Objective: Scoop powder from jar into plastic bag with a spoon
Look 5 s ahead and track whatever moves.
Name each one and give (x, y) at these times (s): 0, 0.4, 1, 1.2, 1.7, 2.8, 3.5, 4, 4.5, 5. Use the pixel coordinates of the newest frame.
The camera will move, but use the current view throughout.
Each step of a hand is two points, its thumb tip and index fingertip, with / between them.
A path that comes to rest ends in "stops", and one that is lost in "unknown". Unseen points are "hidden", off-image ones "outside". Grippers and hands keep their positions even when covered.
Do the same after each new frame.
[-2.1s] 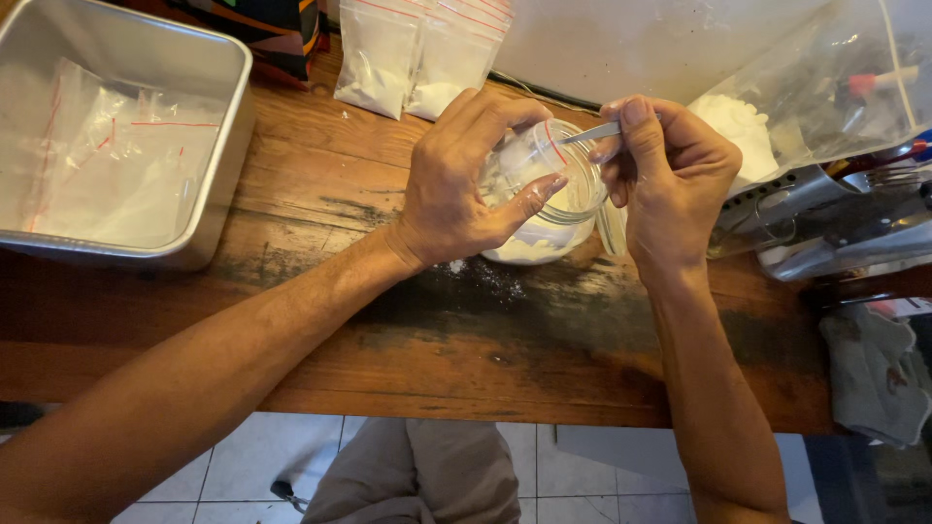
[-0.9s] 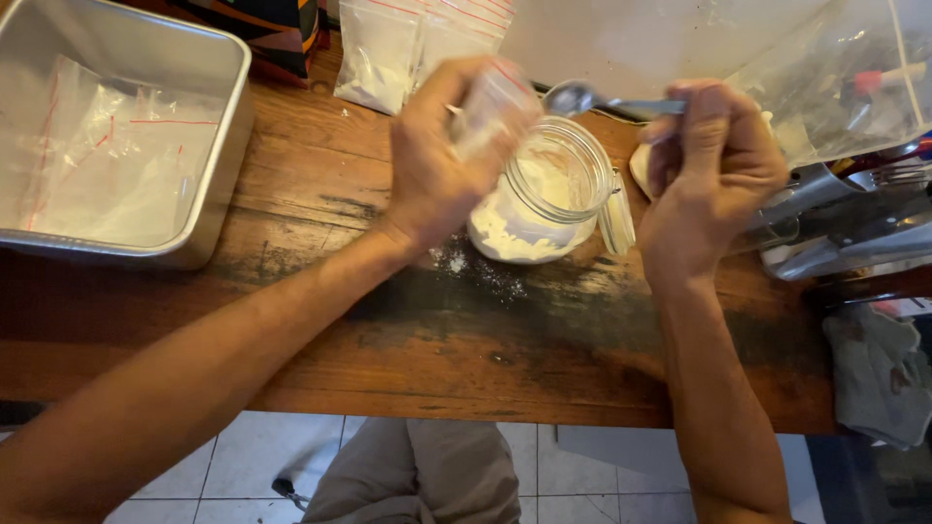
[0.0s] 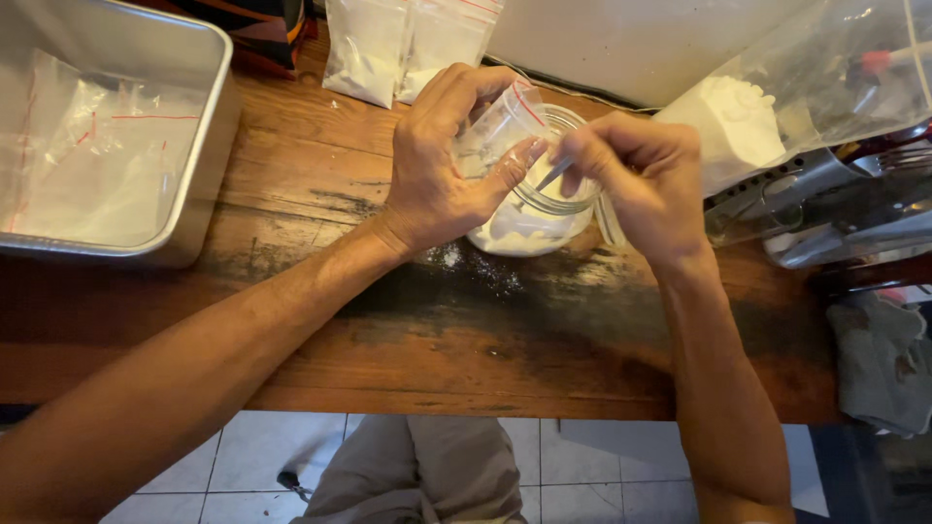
small clear zip bag with red stripe: (499, 131) (507, 142) (514, 152) (513, 154) (515, 155) (514, 154) (515, 155) (510, 151) (512, 151) (483, 113)
metal spoon: (558, 170) (614, 124) (588, 121) (590, 120) (589, 122) (585, 123) (585, 126) (587, 125) (584, 127) (575, 134)
left hand: (545, 141)/(521, 98) (550, 150)/(530, 103) (556, 165)/(536, 107) (556, 166)/(537, 110) (557, 166)/(536, 110) (556, 165)/(540, 109) (558, 165)/(541, 109) (558, 161)/(540, 101) (557, 160)/(537, 103) (524, 113)/(501, 74)
right hand: (565, 138)/(555, 158) (683, 65)/(651, 100) (634, 82)/(607, 105) (642, 81)/(611, 100) (635, 81)/(609, 106) (630, 87)/(602, 104) (629, 92)/(600, 106) (639, 98)/(613, 102) (625, 99)/(601, 108) (630, 86)/(604, 108)

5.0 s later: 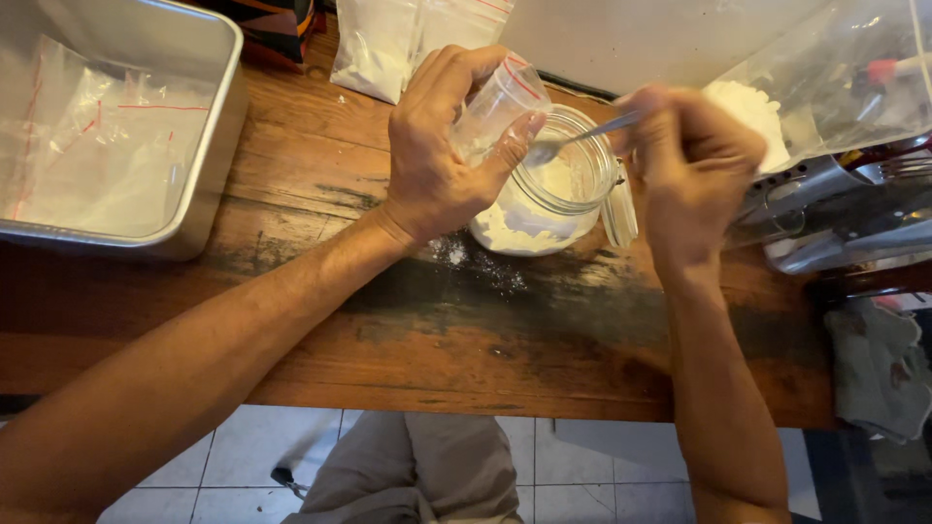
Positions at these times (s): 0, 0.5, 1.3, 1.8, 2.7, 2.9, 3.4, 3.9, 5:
small clear zip bag with red stripe: (498, 111) (510, 125) (529, 149) stops
metal spoon: (587, 134) (585, 162) (603, 119) (599, 119) (599, 122) (599, 122) (599, 121) (599, 122) (617, 113)
left hand: (540, 112)/(517, 72) (550, 128)/(532, 93) (568, 164)/(553, 105) stops
right hand: (644, 87)/(618, 108) (614, 107)/(599, 131) (654, 87)/(634, 100) (640, 93)/(622, 101) (640, 94)/(622, 99) (639, 93)/(623, 103) (638, 95)/(625, 101) (639, 96)/(624, 103) (692, 84)/(667, 89)

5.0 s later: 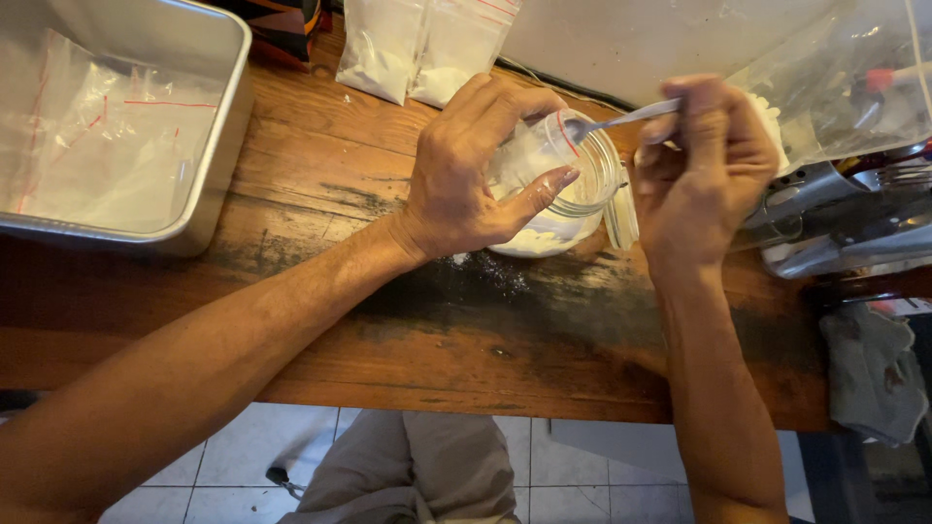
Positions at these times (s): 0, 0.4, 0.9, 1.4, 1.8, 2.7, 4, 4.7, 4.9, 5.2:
small clear zip bag with red stripe: (533, 153) (530, 153) (530, 151) (533, 143) (538, 132) (548, 149) stops
metal spoon: (623, 118) (610, 149) (581, 165) (609, 142) (607, 136) (642, 113) (582, 126) (606, 111) stops
left hand: (579, 167)/(563, 114) (577, 165)/(558, 112) (588, 170)/(562, 98) (588, 171)/(552, 94) (566, 166)/(538, 79) (584, 189)/(568, 94) (590, 167)/(577, 108) (589, 157)/(583, 80) (589, 162)/(581, 88) (593, 167)/(585, 93)
right hand: (698, 91)/(673, 95) (674, 86)/(644, 114) (572, 152)/(582, 183) (643, 93)/(618, 115) (666, 81)/(633, 106) (736, 66)/(693, 80) (596, 125)/(592, 107) (662, 92)/(641, 84) (660, 95)/(640, 88) (656, 98)/(638, 89)

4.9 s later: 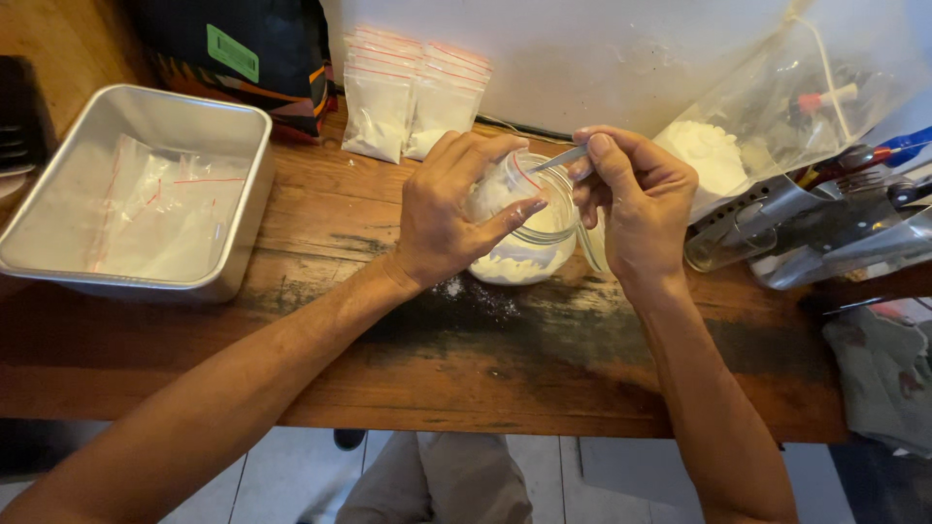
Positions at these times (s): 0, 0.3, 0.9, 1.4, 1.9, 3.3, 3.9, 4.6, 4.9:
metal spoon: (559, 159) (558, 161) (559, 161) (559, 163) (557, 162) (540, 197) (573, 173) (558, 164) (559, 164)
right hand: (601, 140)/(586, 135) (598, 142)/(584, 136) (599, 142)/(584, 138) (600, 142)/(588, 136) (600, 141)/(589, 138) (530, 189)/(530, 186) (623, 134)/(608, 142) (602, 140)/(590, 141) (600, 140)/(586, 141)

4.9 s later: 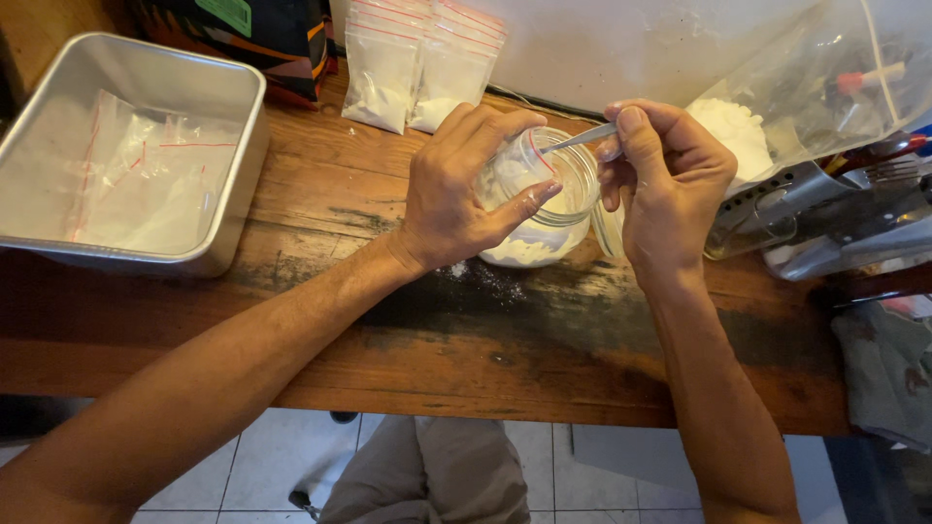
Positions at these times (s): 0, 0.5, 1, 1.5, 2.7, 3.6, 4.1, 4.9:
metal spoon: (580, 138) (580, 138) (579, 139) (578, 140) (580, 142) (586, 140) (571, 174) (590, 151)
right hand: (627, 112)/(611, 113) (625, 113)/(609, 116) (624, 115)/(609, 118) (623, 115)/(607, 118) (625, 119)/(610, 120) (635, 113)/(617, 116) (588, 139)/(581, 150) (628, 104)/(608, 122)

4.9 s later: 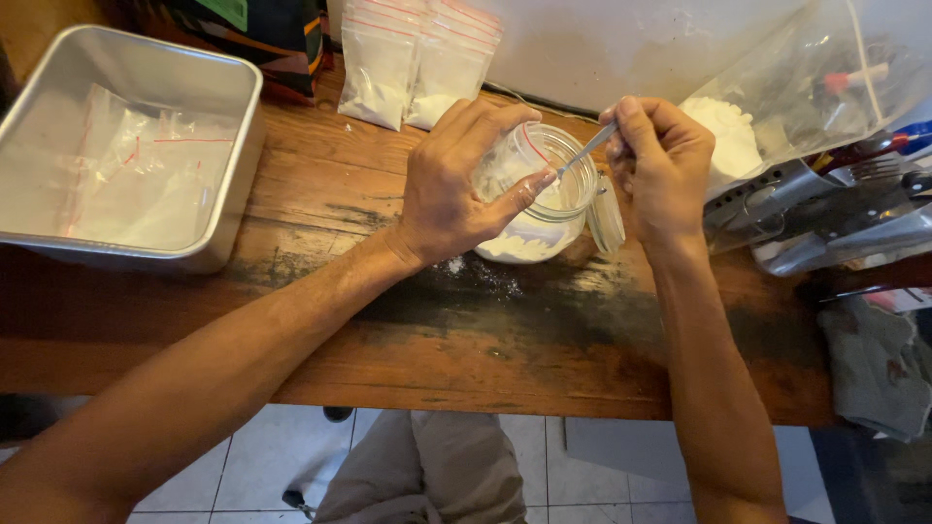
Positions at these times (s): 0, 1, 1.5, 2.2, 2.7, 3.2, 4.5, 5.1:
metal spoon: (587, 148) (627, 123) (578, 144) stops
right hand: (624, 102)/(605, 120) (709, 86)/(682, 108) (622, 117)/(604, 125) stops

